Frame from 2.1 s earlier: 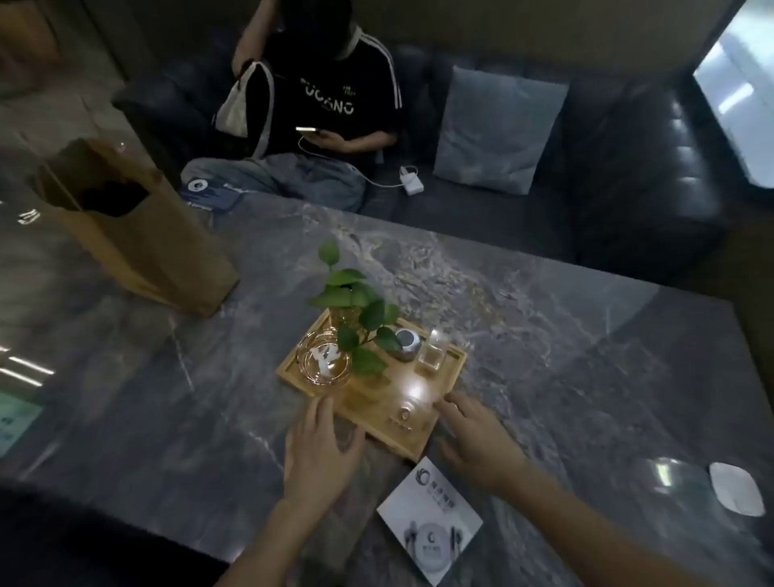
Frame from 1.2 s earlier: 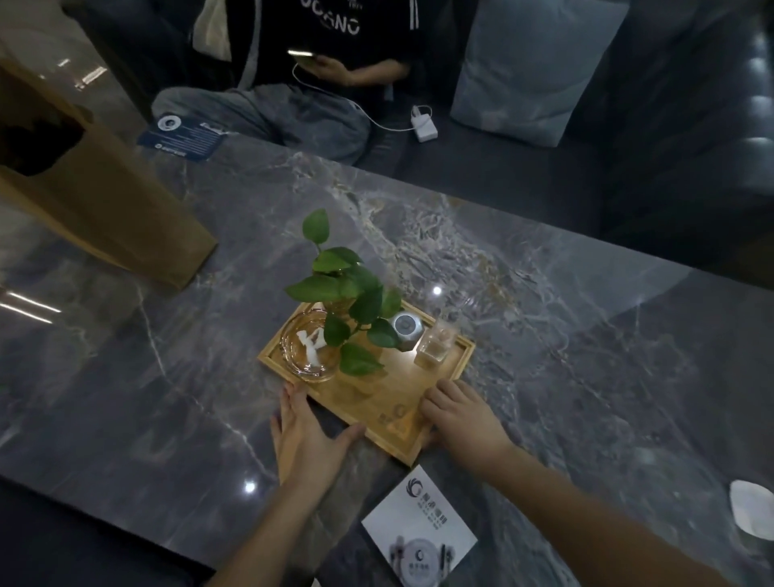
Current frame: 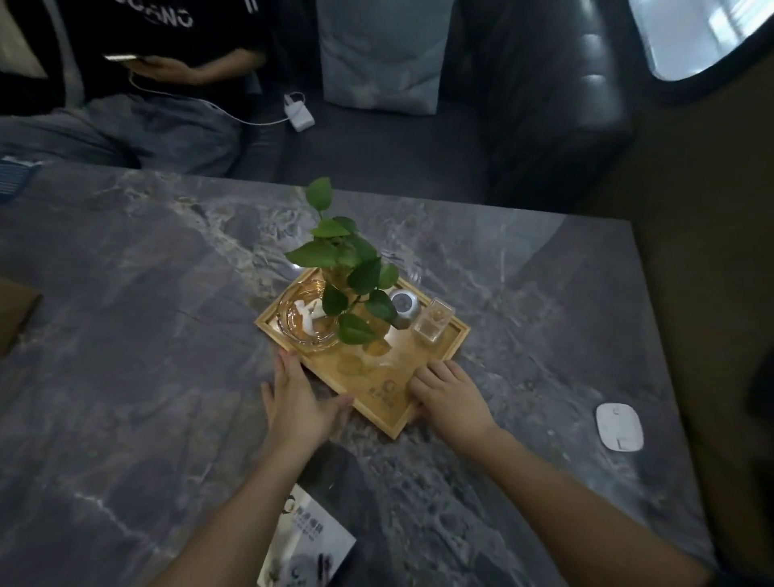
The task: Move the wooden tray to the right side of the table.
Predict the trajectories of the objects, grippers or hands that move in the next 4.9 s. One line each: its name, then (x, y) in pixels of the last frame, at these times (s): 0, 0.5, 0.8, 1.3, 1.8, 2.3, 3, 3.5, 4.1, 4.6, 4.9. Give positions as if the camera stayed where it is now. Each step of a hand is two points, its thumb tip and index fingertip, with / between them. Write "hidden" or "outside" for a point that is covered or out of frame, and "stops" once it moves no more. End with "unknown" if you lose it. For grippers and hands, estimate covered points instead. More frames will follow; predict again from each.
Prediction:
wooden tray with plant and small items: (363, 346) (415, 339) (432, 337) (479, 334) (484, 332) (475, 332) (498, 321) (499, 318) (497, 317) (531, 314) (555, 315)
left hand: (354, 392)/(301, 345) (406, 388)/(355, 335) (425, 385)/(374, 336) (468, 375)/(421, 325) (501, 403)/(449, 351) (484, 405)/(445, 376) (467, 381)/(460, 343) (457, 373)/(451, 339) (450, 373)/(446, 372) (488, 364)/(484, 362) (513, 360)/(508, 360)
right hand: (406, 408)/(419, 398) (453, 408)/(465, 396) (470, 405)/(481, 391) (503, 407)/(517, 394) (554, 372)/(558, 350) (565, 330)/(570, 343) (575, 362)/(584, 375) (562, 373)/(575, 382) (562, 372)/(576, 380) (597, 367)/(609, 381) (618, 369)/(623, 380)

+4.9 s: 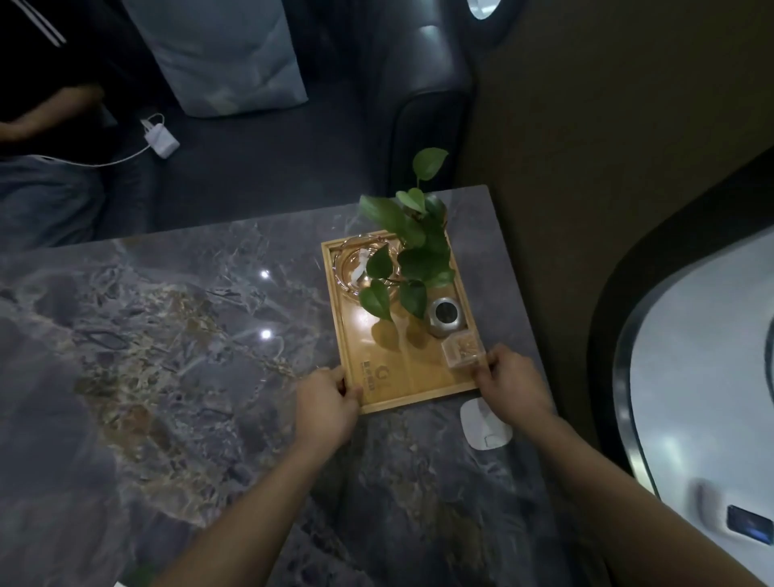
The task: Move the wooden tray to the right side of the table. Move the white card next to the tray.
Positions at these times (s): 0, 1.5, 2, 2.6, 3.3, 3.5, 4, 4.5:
wooden tray with plant and small items: (403, 318) (458, 313) stops
left hand: (360, 382)/(356, 382) (411, 373)/(403, 379) (403, 452)/(387, 403) outside/(221, 521) outside outside outside outside
right hand: (477, 361)/(484, 372) (530, 391)/(539, 375) (489, 460)/(498, 416) outside/(339, 513) outside outside outside outside

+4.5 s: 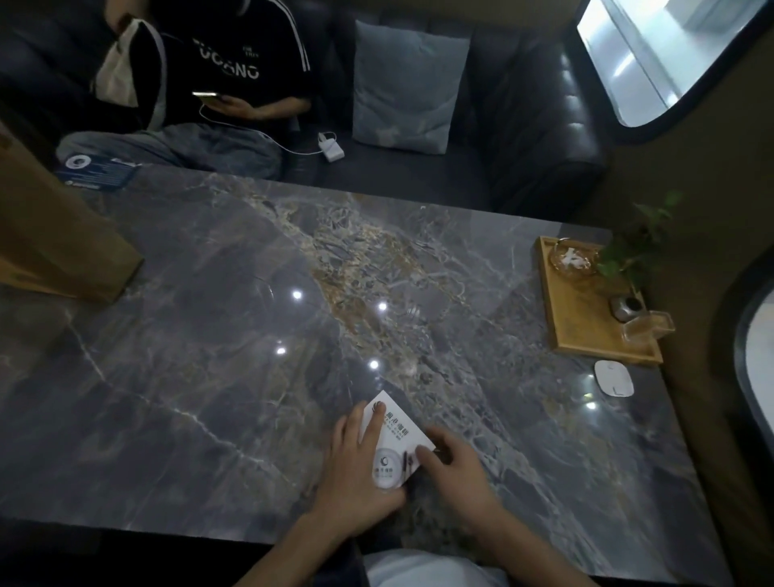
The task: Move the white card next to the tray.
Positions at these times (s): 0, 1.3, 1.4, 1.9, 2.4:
white printed card: (391, 441) (590, 448) (603, 447) (640, 439) (651, 439)
left hand: (408, 479)/(379, 398) (577, 429)/(585, 410) (592, 427)/(598, 410) (632, 412)/(643, 398) (639, 411)/(646, 396)
right hand: (419, 449)/(417, 432) (634, 468)/(632, 456) (650, 468)/(646, 456) (684, 465)/(678, 447) (696, 464)/(703, 453)

